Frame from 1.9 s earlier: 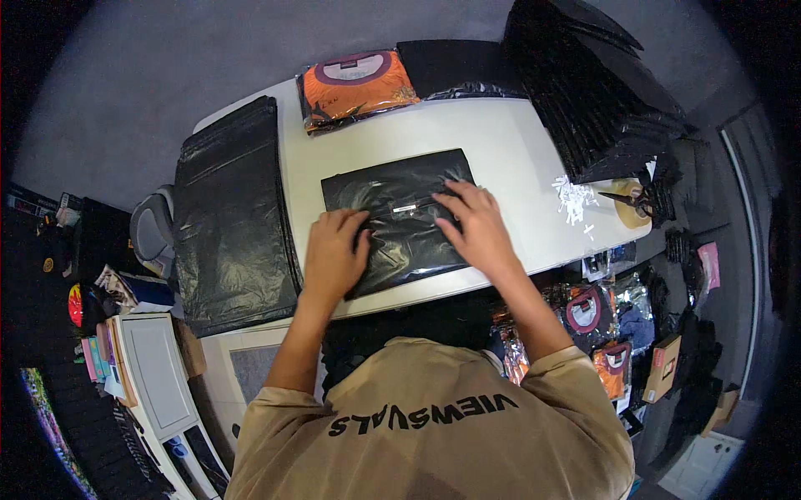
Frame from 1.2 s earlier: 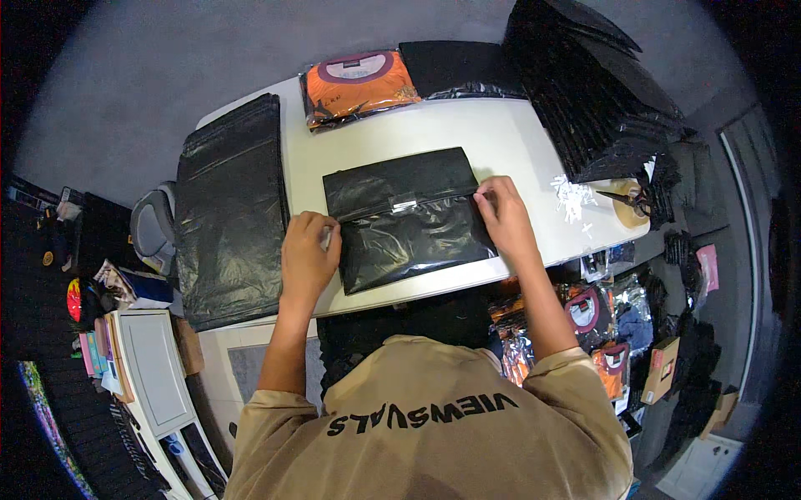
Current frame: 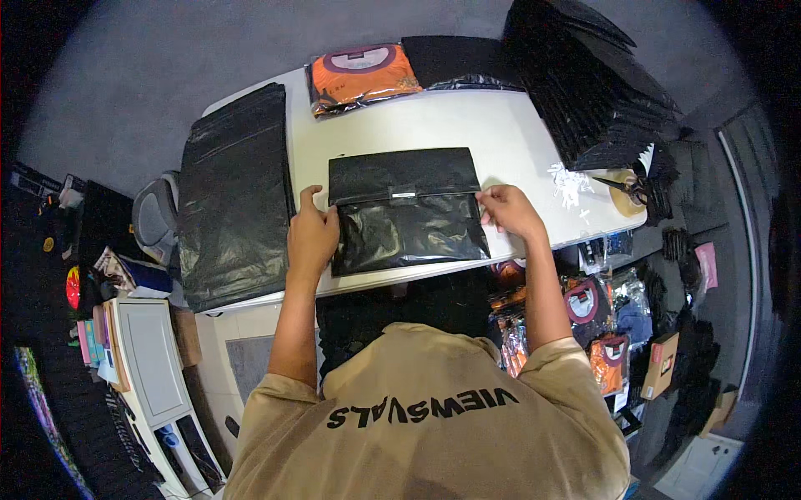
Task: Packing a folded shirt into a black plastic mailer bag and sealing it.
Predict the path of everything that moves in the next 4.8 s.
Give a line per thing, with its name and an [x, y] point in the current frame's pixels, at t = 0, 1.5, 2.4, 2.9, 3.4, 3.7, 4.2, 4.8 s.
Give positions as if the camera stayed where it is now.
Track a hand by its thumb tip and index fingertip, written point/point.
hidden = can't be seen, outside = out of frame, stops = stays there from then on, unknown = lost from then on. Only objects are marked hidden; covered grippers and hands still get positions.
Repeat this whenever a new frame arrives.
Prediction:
folded black mailer package: [407, 209] [403, 212] [382, 195] [414, 193] [415, 192] [416, 191] [413, 194] [414, 198]
left hand: [331, 208]/[318, 190] [319, 197]/[312, 202] [365, 122]/[358, 140] [429, 128]/[413, 153] [356, 183]/[351, 175] [404, 193]/[388, 159] [335, 205]/[326, 212] [343, 204]/[339, 221]
right hand: [478, 194]/[481, 208] [451, 186]/[460, 154] [411, 185]/[413, 149] [417, 176]/[398, 166] [516, 185]/[520, 166] [406, 183]/[406, 150] [470, 164]/[477, 160] [477, 172]/[482, 176]

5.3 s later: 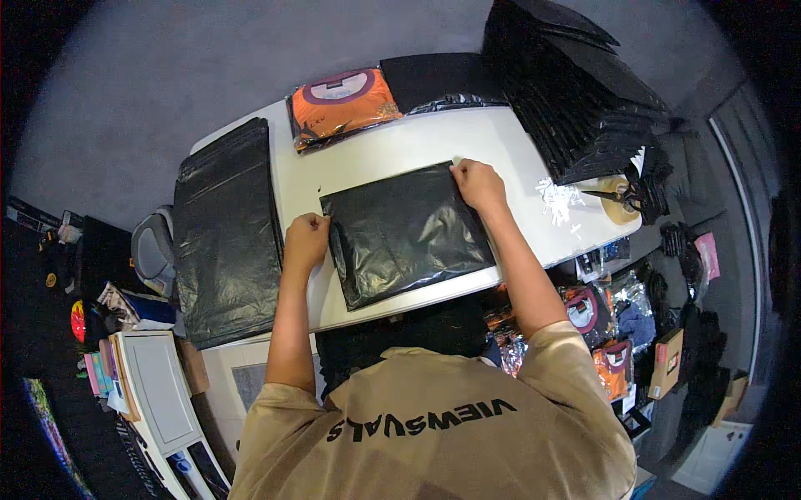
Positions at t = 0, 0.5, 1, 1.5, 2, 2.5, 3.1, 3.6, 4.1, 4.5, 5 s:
folded black mailer package: [405, 232] [403, 232] [407, 234] [407, 230] [407, 230] [489, 105] [597, 71] stops
left hand: [326, 215]/[321, 228] [399, 210]/[387, 179] [329, 231]/[320, 246] [335, 229]/[328, 249] [339, 224]/[328, 241] [374, 77]/[379, 97] [569, 36]/[559, 49] [551, 55]/[544, 65] [469, 291]/[465, 259] [272, 307]/[269, 288] [292, 319]/[280, 304]
right hand: [449, 169]/[460, 175] [395, 204]/[395, 171] [475, 200]/[485, 209] [473, 197]/[482, 210] [464, 202]/[471, 210] [581, 85]/[579, 99] [631, 66]/[636, 80] [654, 73]/[658, 77] [453, 228]/[391, 233] [322, 318]/[303, 299] [317, 311]/[306, 297]

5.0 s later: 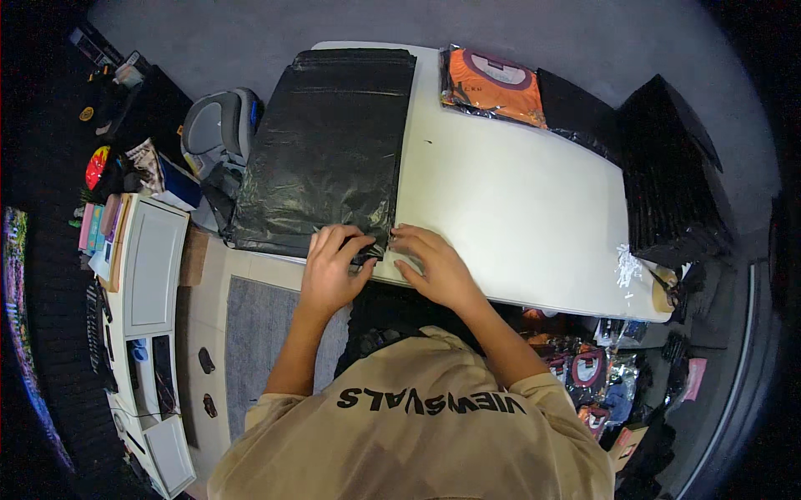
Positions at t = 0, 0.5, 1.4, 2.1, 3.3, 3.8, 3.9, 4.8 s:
flat black mailer bag: [328, 150] [328, 150] [326, 149] [329, 150] [498, 200] [503, 203] [512, 207] [512, 207]
left hand: [370, 260]/[368, 239] [359, 241]/[359, 237] [352, 240]/[348, 232] [378, 228]/[369, 228] [481, 267]/[488, 224] [466, 236]/[466, 212] [466, 216]/[466, 207] [484, 239]/[488, 222]
right hand: [401, 263]/[397, 245] [400, 265]/[398, 251] [390, 275]/[380, 238] [387, 277]/[392, 230] [540, 224]/[555, 200] [515, 235]/[529, 205] [509, 219]/[518, 187] [525, 94]/[524, 89]

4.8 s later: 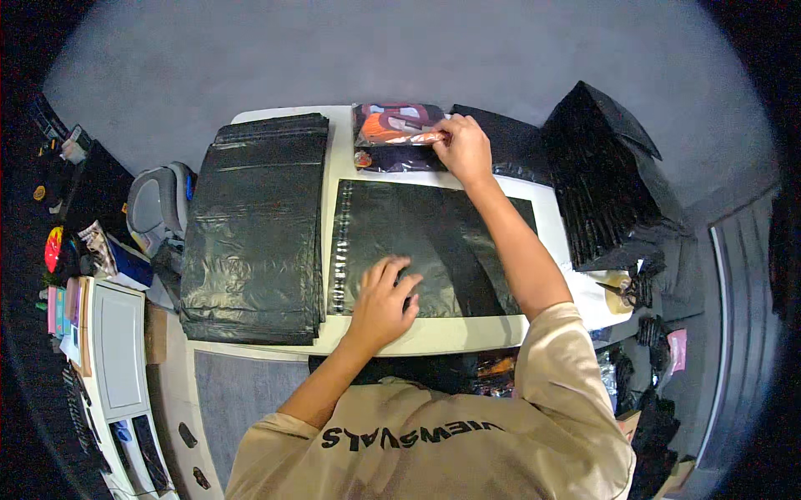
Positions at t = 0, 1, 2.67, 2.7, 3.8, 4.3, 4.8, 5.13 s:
flat black mailer bag: [432, 247] [432, 247] [432, 247] [432, 247] [432, 247] [432, 247] [455, 258] [456, 260]
orange shirt in clear wrap: [399, 125] [442, 282] [436, 282] [435, 281] [315, 272] [280, 273] stops
left hand: [415, 296]/[416, 279] [404, 329]/[403, 329] [392, 262]/[379, 241] [386, 264]/[372, 248] [249, 289]/[257, 307] [262, 313]/[258, 322] [375, 279]/[377, 264] [370, 274]/[371, 255]
right hand: [438, 138]/[437, 133] [454, 343]/[457, 324] [490, 291]/[500, 272] [499, 293]/[505, 281] [374, 236]/[379, 238] [377, 260]/[387, 227] [396, 265]/[395, 234] [412, 269]/[397, 234]

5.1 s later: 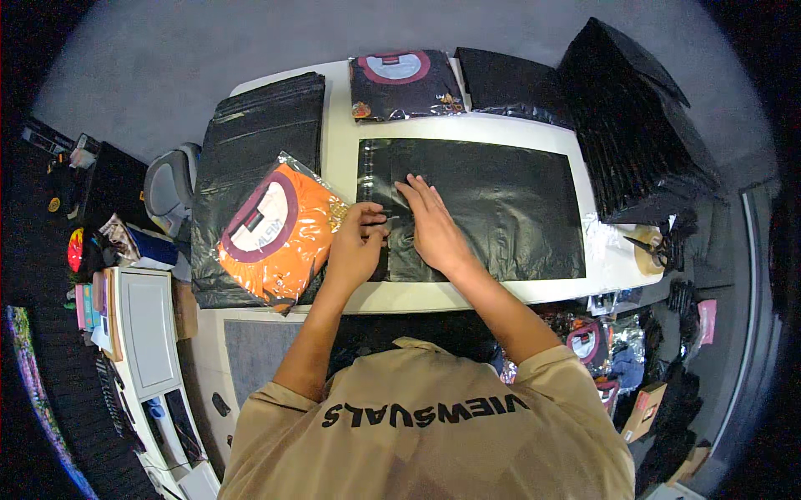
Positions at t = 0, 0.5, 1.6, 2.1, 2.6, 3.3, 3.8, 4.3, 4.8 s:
orange shirt in clear wrap: [283, 234] [283, 234] [291, 232] [287, 191] [341, 211] [351, 200] [355, 206] [366, 202] [367, 196]
left hand: [377, 228]/[377, 208] [400, 220]/[391, 199] [266, 201]/[253, 192] [247, 160]/[248, 161] [298, 180]/[299, 182] [318, 163]/[319, 168] [331, 165]/[334, 165] [344, 166]/[346, 165] [353, 170]/[342, 152]
right hand: [422, 220]/[402, 184] [420, 219]/[406, 182] [410, 192]/[419, 196] [411, 193]/[422, 196] [406, 193]/[417, 194] [403, 198]/[411, 195] [392, 213]/[403, 210] [391, 210]/[400, 207] [396, 286]/[389, 269]

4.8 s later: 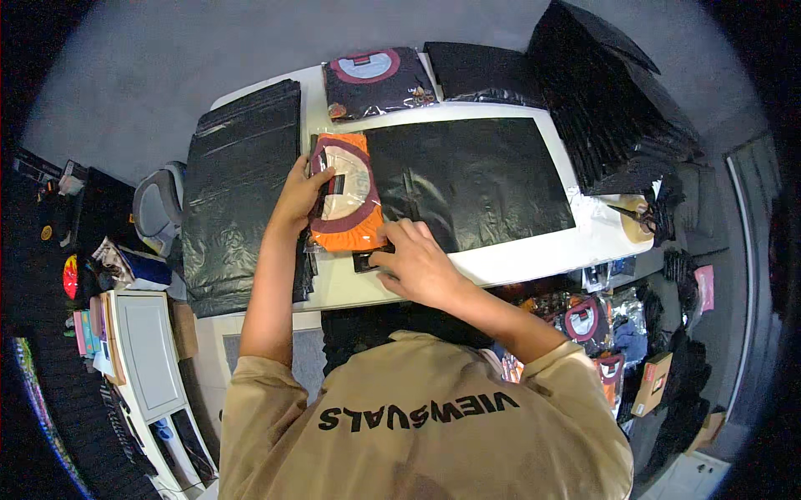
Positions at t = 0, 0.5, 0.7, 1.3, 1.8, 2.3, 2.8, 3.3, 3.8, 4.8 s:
orange shirt in clear wrap: [350, 194] [366, 198] [371, 198] [378, 197] [383, 195] [385, 191] [389, 186] [403, 187] [405, 182] [411, 185]
left hand: [334, 169]/[322, 154] [346, 178]/[340, 159] [351, 177]/[347, 158] [359, 176]/[357, 159] [365, 176]/[365, 159] [362, 174]/[361, 159] [366, 166]/[368, 152] [375, 168]/[378, 156] [381, 167]/[385, 152] [373, 252]/[387, 253]
right hand: [386, 277]/[377, 260] [373, 268]/[373, 261] [374, 266]/[374, 259] [381, 130]/[385, 129] [370, 124]/[376, 125] [399, 270]/[396, 250] [394, 257]/[394, 249] [393, 117]/[395, 114] [385, 118]/[390, 120] [377, 120]/[383, 122]

